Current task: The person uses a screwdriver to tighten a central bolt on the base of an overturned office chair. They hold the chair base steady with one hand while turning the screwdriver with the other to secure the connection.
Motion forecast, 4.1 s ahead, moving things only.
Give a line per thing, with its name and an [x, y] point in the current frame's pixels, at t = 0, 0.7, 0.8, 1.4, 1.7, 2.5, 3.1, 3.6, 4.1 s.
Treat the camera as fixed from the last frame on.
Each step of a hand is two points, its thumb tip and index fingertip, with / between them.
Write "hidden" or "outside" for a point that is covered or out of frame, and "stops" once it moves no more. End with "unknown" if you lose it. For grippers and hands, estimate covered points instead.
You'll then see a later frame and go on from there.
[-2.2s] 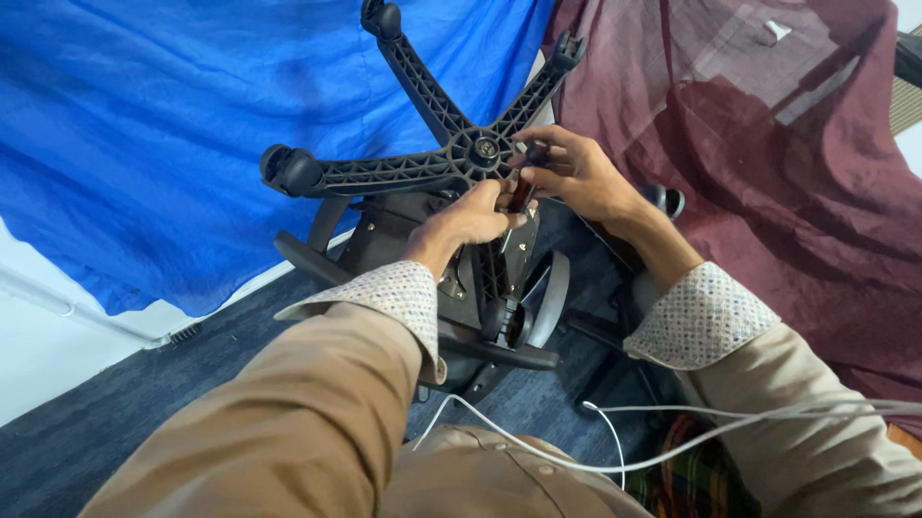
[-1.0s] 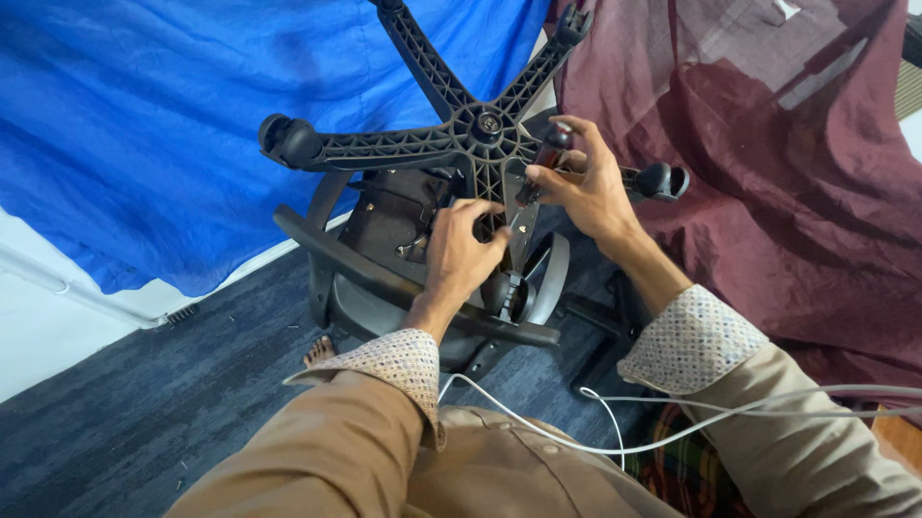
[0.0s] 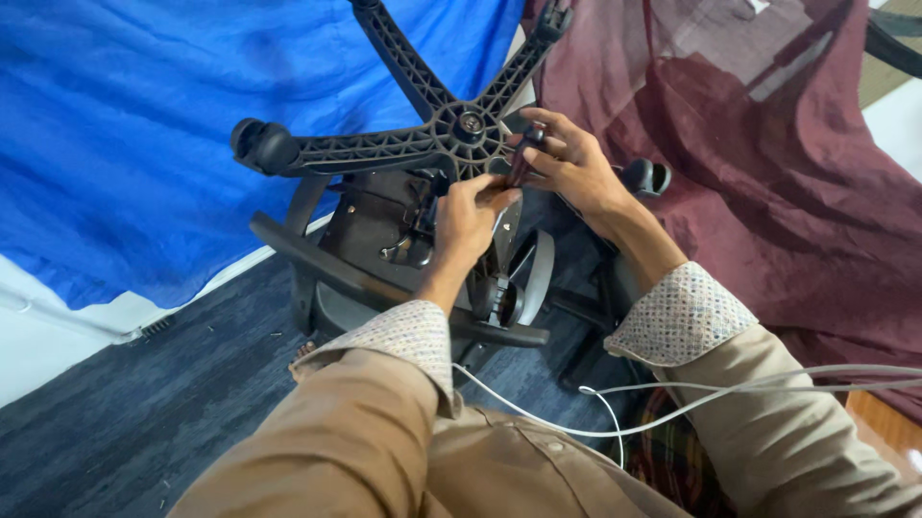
right hand: [530, 151]/[523, 118] [517, 147]/[511, 100] [504, 152]/[516, 114] [510, 152]/[524, 123] [510, 144]/[505, 114] [507, 158]/[532, 131] [505, 149]/[528, 142] [497, 141]/[528, 125] [501, 151]/[526, 150]

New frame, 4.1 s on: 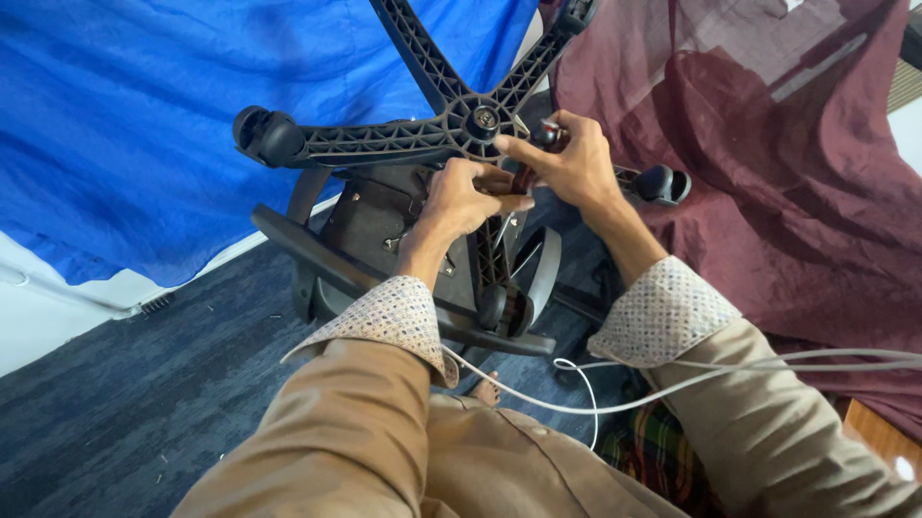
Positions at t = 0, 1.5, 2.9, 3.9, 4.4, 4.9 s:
left hand: [524, 206]/[508, 185] [528, 218]/[520, 192] [533, 218]/[511, 207] [536, 210]/[525, 196] [533, 222]/[510, 192] [529, 221]/[509, 198]
right hand: [511, 148]/[537, 147] [513, 159]/[541, 147] [520, 165]/[542, 140] [520, 159]/[531, 132] [520, 165]/[533, 136] [522, 167]/[531, 133]

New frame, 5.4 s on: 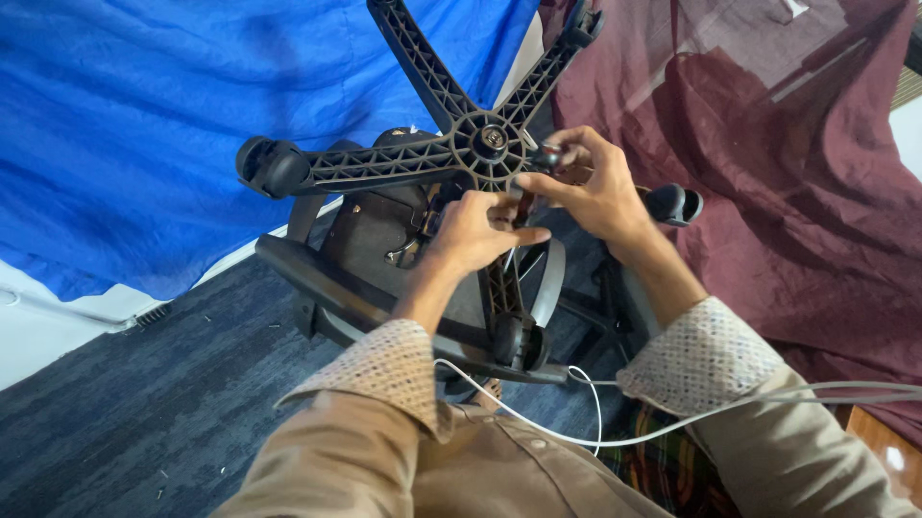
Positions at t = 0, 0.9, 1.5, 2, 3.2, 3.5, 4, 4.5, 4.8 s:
screwdriver with dark red and black handle: [526, 201] [536, 199] [537, 206] [541, 205] [543, 200] [558, 175] [522, 189] [518, 190] [511, 184]
left hand: [541, 238]/[517, 213] [537, 227]/[533, 199] [545, 235]/[528, 208] [545, 229]/[529, 199] [498, 274]/[488, 267] [483, 259]/[477, 248] [507, 239]/[505, 224] [533, 199]/[512, 178] [537, 199]/[529, 193]
right hand: [525, 180]/[545, 150] [557, 171]/[549, 145] [539, 192]/[555, 155] [546, 180]/[556, 150] [533, 174]/[543, 146] [570, 147]/[584, 112] [525, 158]/[516, 121] [507, 166]/[546, 142] [523, 171]/[517, 131]

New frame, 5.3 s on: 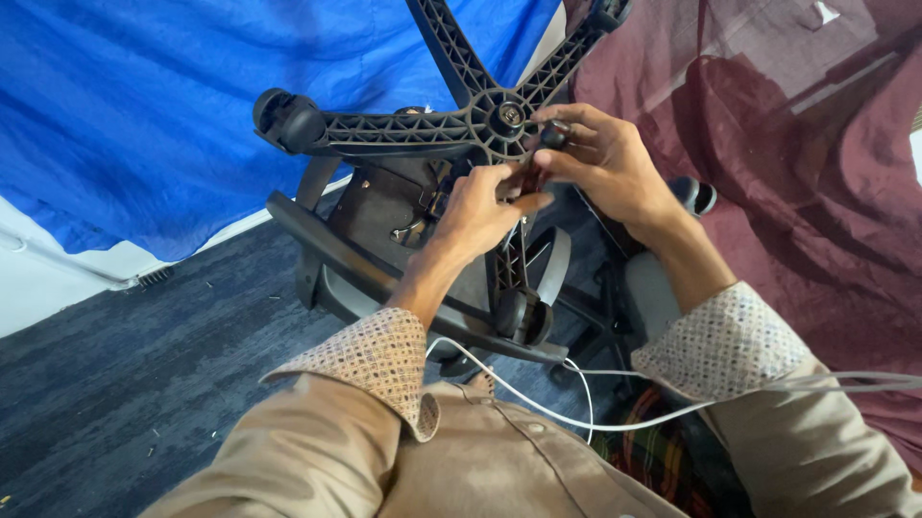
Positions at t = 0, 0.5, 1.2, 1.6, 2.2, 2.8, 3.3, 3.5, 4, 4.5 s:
left hand: [551, 199]/[540, 174] [534, 202]/[538, 172] [474, 210]/[448, 203] [482, 171]/[494, 159] [546, 196]/[538, 171] [546, 205]/[521, 176] [543, 206]/[526, 178] [542, 204]/[532, 181] [545, 210]/[529, 185] [540, 221]/[524, 196]
right hand: [542, 158]/[538, 119] [540, 156]/[531, 116] [539, 155]/[532, 119] [532, 156]/[539, 116] [540, 153]/[542, 112] [536, 154]/[556, 122] [536, 156]/[543, 121] [528, 150]/[563, 130] stops

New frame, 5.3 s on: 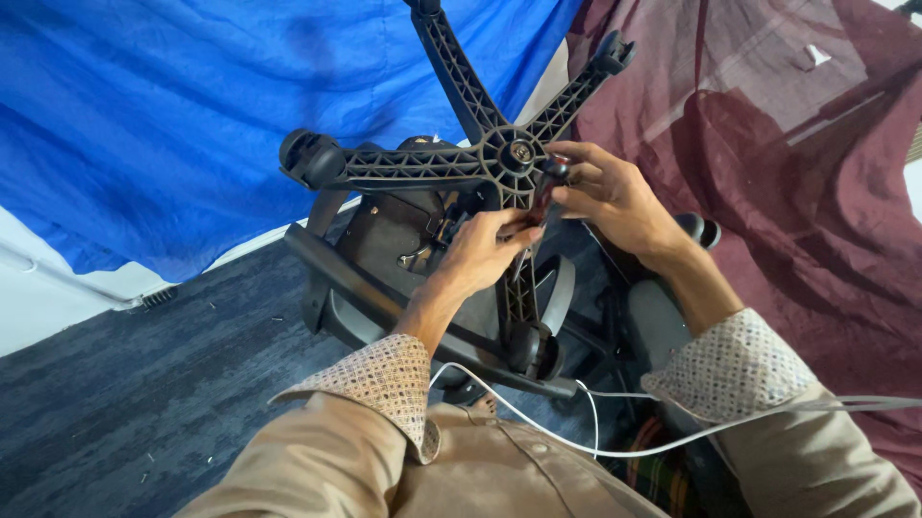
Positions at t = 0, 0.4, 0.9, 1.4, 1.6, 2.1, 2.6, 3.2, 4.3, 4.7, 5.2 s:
left hand: [545, 231]/[543, 214] [545, 235]/[538, 227] [549, 237]/[535, 226] [550, 236]/[533, 223] [543, 235]/[541, 230] [541, 230]/[536, 221] [540, 223]/[538, 219] [552, 234]/[530, 220] [552, 238]/[524, 224] [544, 228]/[534, 219] [544, 226]/[533, 217]
right hand: [554, 193]/[548, 150] [548, 178]/[550, 145] [543, 180]/[554, 161] [540, 184]/[552, 157] [553, 192]/[552, 156] [551, 189]/[549, 151] [553, 183]/[547, 145] [547, 193]/[556, 157] [543, 186]/[564, 161] [551, 187]/[552, 152] [549, 182]/[547, 149]

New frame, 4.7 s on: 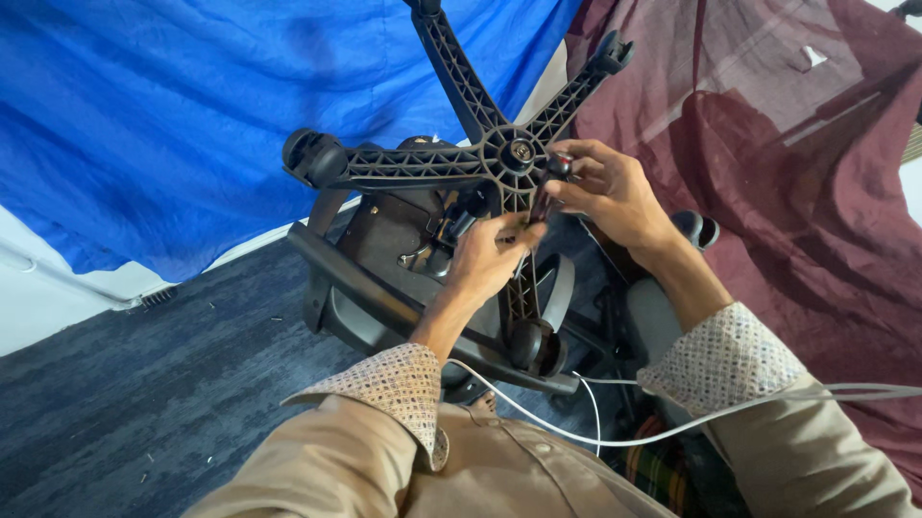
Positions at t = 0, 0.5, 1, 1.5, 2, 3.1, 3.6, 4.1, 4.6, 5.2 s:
left hand: [544, 229]/[535, 220] [544, 228]/[534, 218] [543, 227]/[531, 220] [545, 228]/[534, 219] [549, 234]/[529, 215] [551, 238]/[522, 215] [542, 233]/[534, 223] [540, 231]/[539, 232] [543, 234]/[545, 237] [539, 240]/[539, 232]

